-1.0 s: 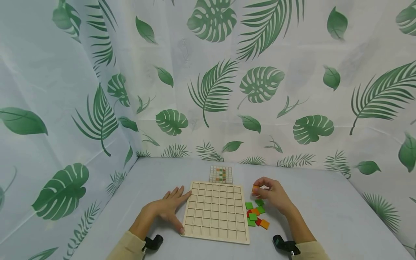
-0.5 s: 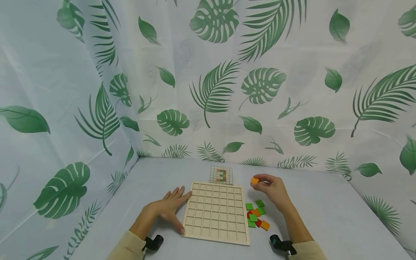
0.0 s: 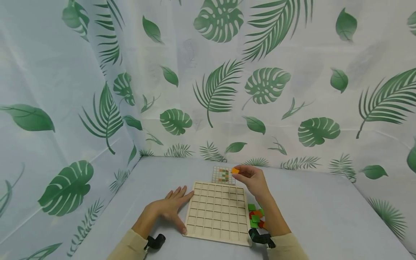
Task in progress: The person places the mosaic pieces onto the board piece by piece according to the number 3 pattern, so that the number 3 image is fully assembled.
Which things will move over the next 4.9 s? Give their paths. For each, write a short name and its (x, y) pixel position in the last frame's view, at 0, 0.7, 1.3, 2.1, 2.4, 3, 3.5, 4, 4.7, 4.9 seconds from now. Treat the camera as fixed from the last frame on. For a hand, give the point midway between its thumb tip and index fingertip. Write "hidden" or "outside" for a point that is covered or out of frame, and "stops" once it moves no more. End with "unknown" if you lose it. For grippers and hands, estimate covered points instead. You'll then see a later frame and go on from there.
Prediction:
orange square tile: (235, 171) (218, 177) (213, 187) (212, 192) stops
right hand: (240, 172) (223, 177) (219, 187) (218, 192) (217, 192) (216, 192) (217, 192) (223, 185) (237, 178) (242, 177)

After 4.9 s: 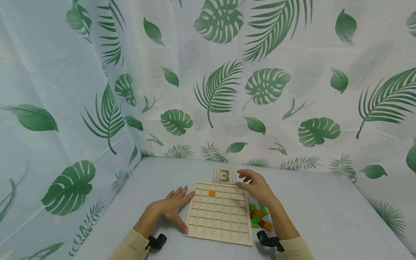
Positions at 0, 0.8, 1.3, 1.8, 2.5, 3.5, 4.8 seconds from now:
green square tile: (263, 204) (263, 204) (263, 203) (262, 202) (260, 195) (247, 179) (224, 182)
right hand: (243, 177) (258, 188) (265, 200) (267, 201) (265, 196) (251, 180) (229, 182)

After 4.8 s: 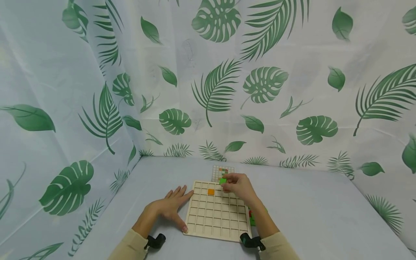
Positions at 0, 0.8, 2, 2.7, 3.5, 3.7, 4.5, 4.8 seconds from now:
green square tile: (223, 181) (219, 189) (218, 192) stops
right hand: (228, 181) (225, 189) (224, 192) (229, 182) (244, 186) (248, 187) (254, 195) (256, 204)

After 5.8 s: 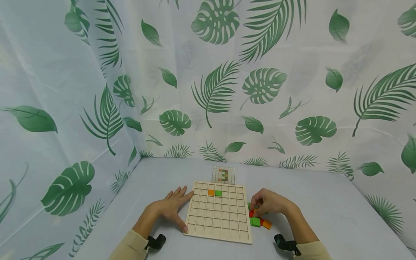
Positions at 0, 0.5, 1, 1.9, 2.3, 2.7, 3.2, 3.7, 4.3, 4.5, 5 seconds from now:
red quarter-circle tile: (252, 214) (252, 214) (253, 214) (245, 194) (244, 189) (247, 186) (239, 181) (226, 177) (226, 185) (226, 187) (225, 191)
right hand: (259, 213) (259, 213) (260, 214) (253, 194) (253, 190) (252, 187) (242, 182) (231, 176) (231, 183) (231, 186) (230, 189)

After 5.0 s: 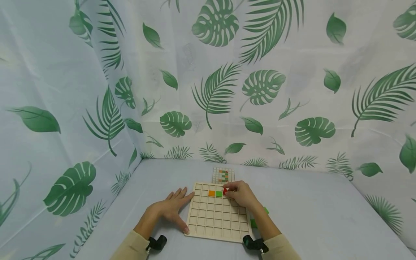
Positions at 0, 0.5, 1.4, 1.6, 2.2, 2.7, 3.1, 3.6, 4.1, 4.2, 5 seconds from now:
right hand: (231, 190) (231, 192) (230, 193) (230, 194) (236, 188) (245, 186) (250, 188) (252, 190) (253, 195) (254, 197) (257, 206)

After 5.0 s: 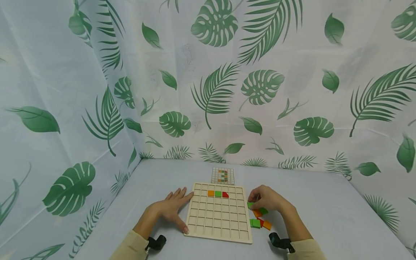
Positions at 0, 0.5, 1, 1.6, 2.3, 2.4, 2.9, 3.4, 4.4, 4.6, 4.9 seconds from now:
green square tile: (251, 205) (250, 203) (248, 196) (249, 191) (240, 188) (238, 188) (232, 192) (229, 194) (226, 199) stops
right hand: (256, 206) (256, 203) (254, 193) (254, 191) (246, 189) (244, 189) (237, 194) (234, 194) (231, 198) stops

